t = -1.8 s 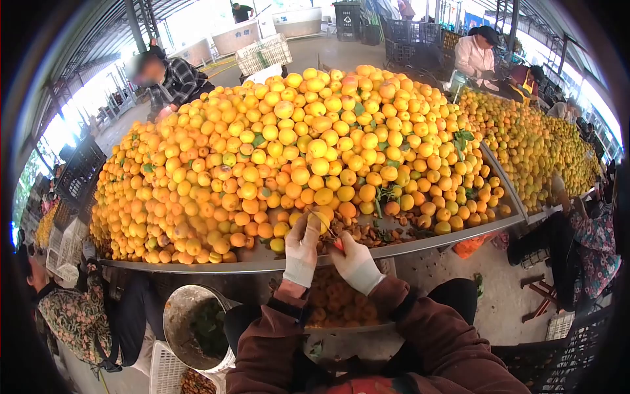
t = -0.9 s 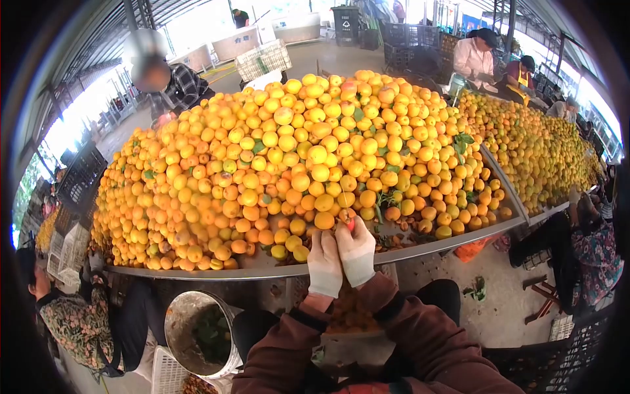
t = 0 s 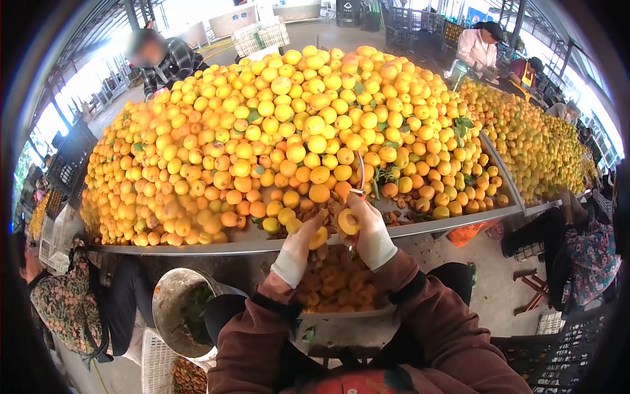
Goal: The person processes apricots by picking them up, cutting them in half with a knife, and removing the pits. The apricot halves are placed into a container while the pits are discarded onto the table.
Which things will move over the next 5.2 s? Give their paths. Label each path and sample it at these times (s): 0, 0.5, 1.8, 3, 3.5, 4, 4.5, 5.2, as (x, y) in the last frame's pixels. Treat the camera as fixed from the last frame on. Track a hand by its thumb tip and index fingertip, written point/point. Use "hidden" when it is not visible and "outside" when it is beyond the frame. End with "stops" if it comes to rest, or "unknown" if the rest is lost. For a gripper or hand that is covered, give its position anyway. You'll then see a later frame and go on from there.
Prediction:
curved knife with red handle: (360, 185) (354, 198) (398, 174) (328, 204) (403, 170) (366, 191) (368, 179) (351, 194)
yellow-orange apricot: (333, 229) (338, 231) (340, 223) hidden (338, 223) hidden hidden (329, 205)
left hand: (312, 226)/(321, 222) (332, 217)/(340, 215) (330, 214)/(341, 216) (311, 202)/(322, 203) (329, 207)/(345, 215) (336, 215)/(338, 206) (332, 215)/(334, 205) (335, 206)/(337, 194)
right hand: (352, 199)/(343, 204) (344, 201)/(345, 211) (372, 174)/(372, 191) (322, 219)/(331, 208) (381, 168)/(378, 193) (341, 183)/(341, 196) (342, 178)/(342, 188) (342, 195)/(344, 198)

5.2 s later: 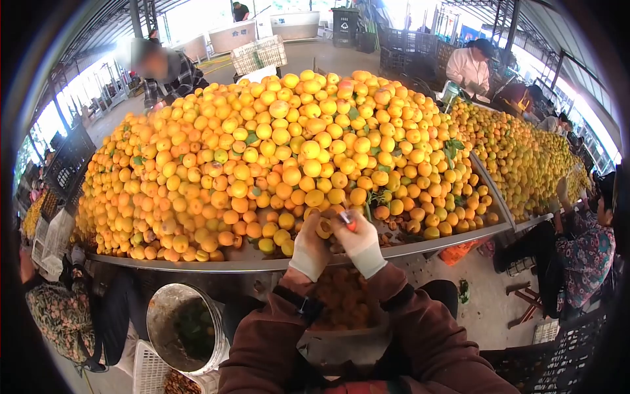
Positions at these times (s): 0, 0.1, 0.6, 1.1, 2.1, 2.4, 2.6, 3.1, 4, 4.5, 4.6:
curved knife with red handle: (345, 218) (335, 222) (332, 222) (398, 198) (302, 231) (337, 202) (368, 188) (351, 199) (348, 195) (333, 216) (333, 217)
yellow-orange apricot: (324, 228) (325, 228) (332, 235) (339, 240) (322, 228) (316, 224) (313, 221) (312, 214) hidden hidden hidden
yellow-orange apricot: hidden hidden hidden hidden hidden hidden hidden hidden (333, 217) (319, 214) (322, 212)
left hand: (329, 229)/(332, 217) (326, 227)/(332, 214) (325, 229)/(332, 226) (342, 243)/(339, 230) (324, 231)/(330, 225) (329, 238)/(327, 224) (325, 238)/(325, 226) (310, 208)/(307, 204) (331, 222)/(329, 205) (323, 228)/(324, 215) (325, 231)/(324, 215)
right hand: (336, 219)/(338, 222) (329, 227)/(335, 222) (333, 236)/(343, 226) (379, 191)/(372, 215) (295, 227)/(300, 224) (320, 197)/(321, 204) (347, 182)/(347, 199) (344, 203)/(351, 205) (343, 203)/(341, 204) (334, 231)/(331, 236) (333, 231)/(331, 236)

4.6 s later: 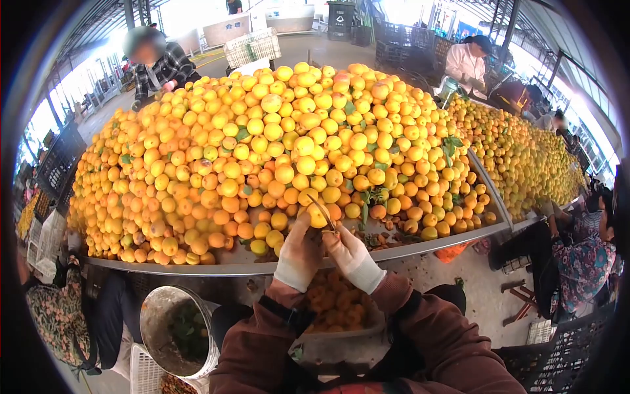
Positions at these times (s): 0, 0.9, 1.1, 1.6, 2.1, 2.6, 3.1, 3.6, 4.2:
curved knife with red handle: (329, 221) (330, 226) (323, 227) (319, 230) (320, 230) (317, 234) (335, 206) (315, 223) (345, 205)
yellow-orange apricot: (317, 215) (318, 218) (315, 218) (308, 218) (312, 220) (310, 221) (312, 227) (314, 234) (317, 244)
left hand: (320, 234)/(319, 217) (320, 226)/(315, 207) (307, 219)/(315, 212) (299, 216)/(302, 204) (310, 224)/(309, 212) (312, 239)/(300, 214) (304, 227)/(311, 217) (311, 237)/(315, 227) (287, 230)/(308, 239)
right hand: (329, 236)/(327, 241) (326, 242)/(331, 237) (321, 242)/(327, 235) (316, 242)/(323, 237) (316, 244)/(326, 239) (313, 248)/(324, 238) (327, 220)/(335, 218) (317, 233)/(327, 233) (340, 214)/(330, 222)

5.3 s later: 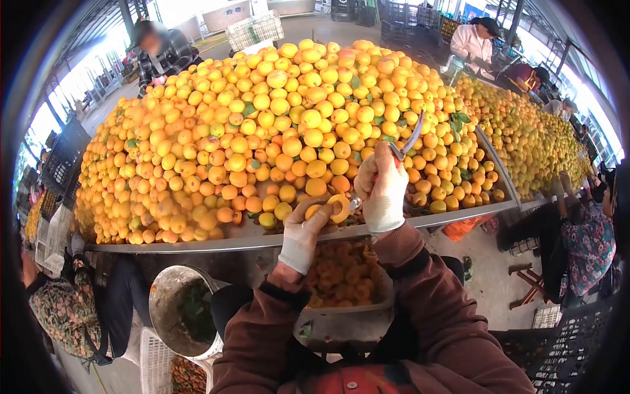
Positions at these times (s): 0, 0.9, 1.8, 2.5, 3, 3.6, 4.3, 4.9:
curved knife with red handle: (404, 150) (385, 161) (321, 168) (329, 174) (335, 187) (329, 190) (322, 196) (323, 208)
yellow-orange apricot: hidden hidden (315, 168) (313, 193) (321, 194) (313, 199) (306, 190) (312, 191)
left hand: (326, 209)/(328, 200) (333, 205)/(330, 189) (354, 249)/(355, 233) (314, 198)/(309, 177) (306, 188)/(326, 188) (314, 197)/(313, 188) (284, 187)/(312, 183) (305, 190)/(310, 186)
right hand: (382, 145)/(377, 174) (372, 153)/(368, 168) (324, 174)/(322, 159) (331, 187)/(325, 188) (336, 202)/(329, 206) (325, 205)/(323, 209) (319, 214)/(322, 208) (317, 216)/(329, 211)

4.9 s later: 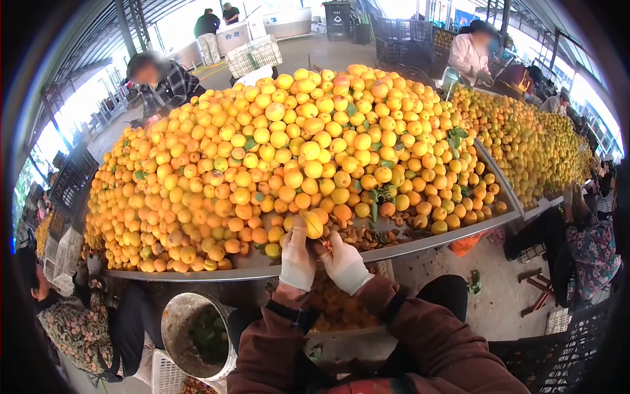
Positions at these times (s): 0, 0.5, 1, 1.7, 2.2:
curved knife with red handle: (324, 239) (325, 235) (322, 239) (315, 246) (340, 219)
yellow-orange apricot: (311, 226) (311, 223) (309, 226) (300, 234) hidden
left hand: (305, 226)/(310, 220) (304, 223)/(309, 211) (301, 224)/(311, 219) (285, 233)/(309, 226) (328, 250)/(328, 233)
right hand: (318, 247)/(330, 242) (318, 245)/(326, 242) (316, 247)/(324, 243) (311, 255)/(322, 247) (333, 223)/(332, 226)

